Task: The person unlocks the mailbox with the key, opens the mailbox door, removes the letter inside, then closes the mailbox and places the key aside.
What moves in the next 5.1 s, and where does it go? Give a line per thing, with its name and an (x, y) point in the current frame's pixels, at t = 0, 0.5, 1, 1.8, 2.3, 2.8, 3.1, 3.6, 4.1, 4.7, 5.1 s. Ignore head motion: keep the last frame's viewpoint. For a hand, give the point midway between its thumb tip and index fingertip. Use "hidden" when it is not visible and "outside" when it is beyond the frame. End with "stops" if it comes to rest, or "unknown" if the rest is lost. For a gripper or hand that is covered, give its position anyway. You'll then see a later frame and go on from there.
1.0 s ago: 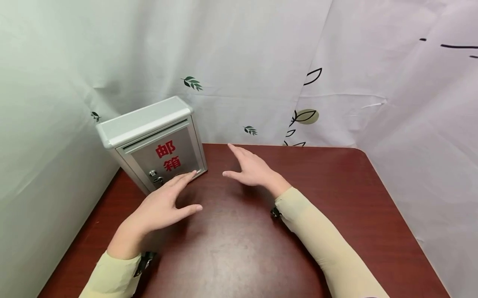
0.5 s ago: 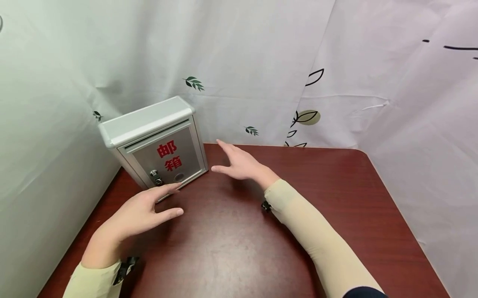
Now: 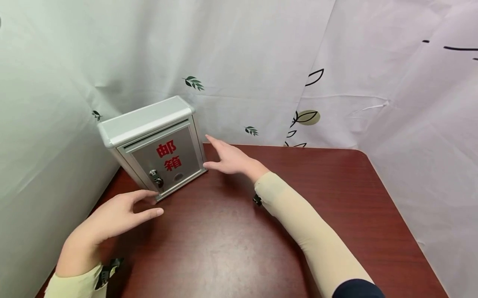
silver metal mailbox: (157, 147) (157, 147) (157, 147) (156, 147) (157, 147) (162, 147) (165, 147) (171, 145) (180, 144) (191, 144) (197, 144)
left hand: (155, 205) (125, 179) (126, 170) (126, 167) (127, 167) (132, 165) (136, 164) (143, 163) (150, 160) (162, 161) (168, 159)
right hand: (200, 150) (194, 146) (193, 140) (192, 139) (193, 139) (195, 140) (199, 142) (205, 141) (213, 141) (223, 143) (229, 144)

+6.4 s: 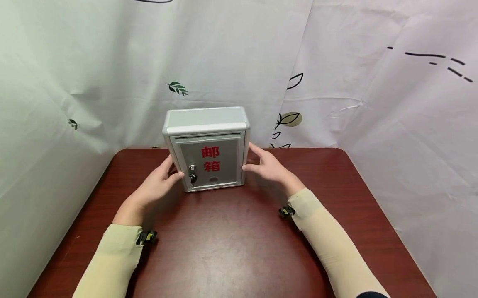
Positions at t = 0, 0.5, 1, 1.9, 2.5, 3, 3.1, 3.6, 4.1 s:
silver metal mailbox: (208, 149) (220, 148) (231, 148) (237, 148) stops
left hand: (177, 160) (187, 159) (198, 157) (202, 156) stops
right hand: (239, 153) (248, 155) (257, 156) (263, 155) (274, 149) (248, 164) (242, 167) (221, 173) (214, 174)

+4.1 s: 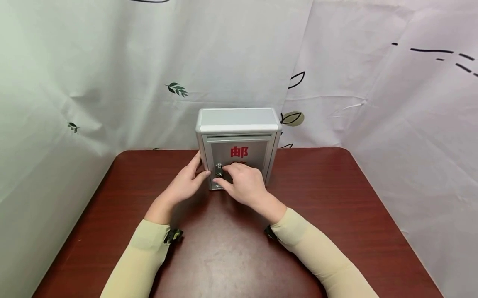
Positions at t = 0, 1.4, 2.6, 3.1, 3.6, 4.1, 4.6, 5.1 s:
bunch of black-headed keys: (219, 174) (217, 171) (217, 171) (217, 172) (217, 179) (214, 180) (215, 180) (216, 187)

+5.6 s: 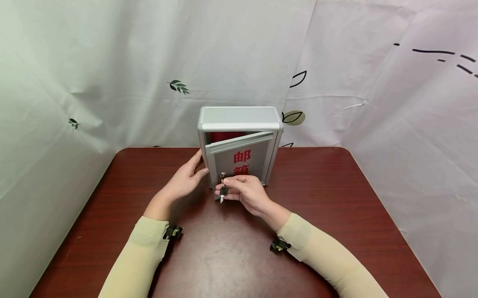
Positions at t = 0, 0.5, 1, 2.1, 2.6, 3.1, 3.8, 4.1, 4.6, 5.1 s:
bunch of black-headed keys: (223, 190) (228, 197) (235, 201) (253, 212) (264, 214) (271, 215) (281, 214) (283, 214) (285, 214) (286, 214)
right hand: (217, 185) (222, 191) (228, 197) (247, 207) (258, 211) (265, 211) (277, 213) (278, 212) (281, 212) (281, 212)

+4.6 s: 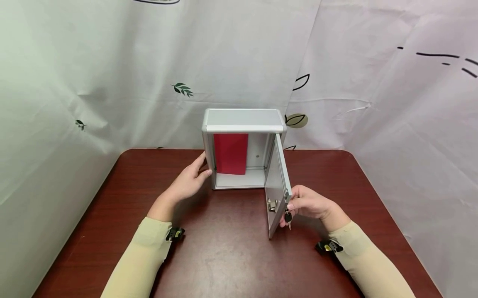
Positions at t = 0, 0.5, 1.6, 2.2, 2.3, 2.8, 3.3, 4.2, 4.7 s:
red envelope: (231, 154) (231, 154) (231, 154) (231, 154) (231, 154) (231, 154) (231, 154) (237, 153) (243, 155)
left hand: (205, 159) (201, 156) (194, 151) (223, 162) (226, 162) (230, 164) (229, 160) (226, 153) (229, 155)

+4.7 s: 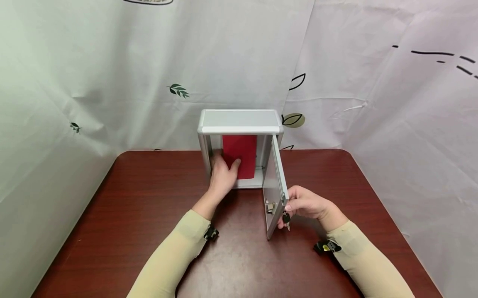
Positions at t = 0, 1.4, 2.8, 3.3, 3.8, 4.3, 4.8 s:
red envelope: (240, 156) (246, 161) (215, 163) (192, 153) (172, 147) (164, 149) (164, 159)
left hand: (226, 156) (229, 163) (197, 165) (175, 157) (155, 150) (146, 154) (144, 160)

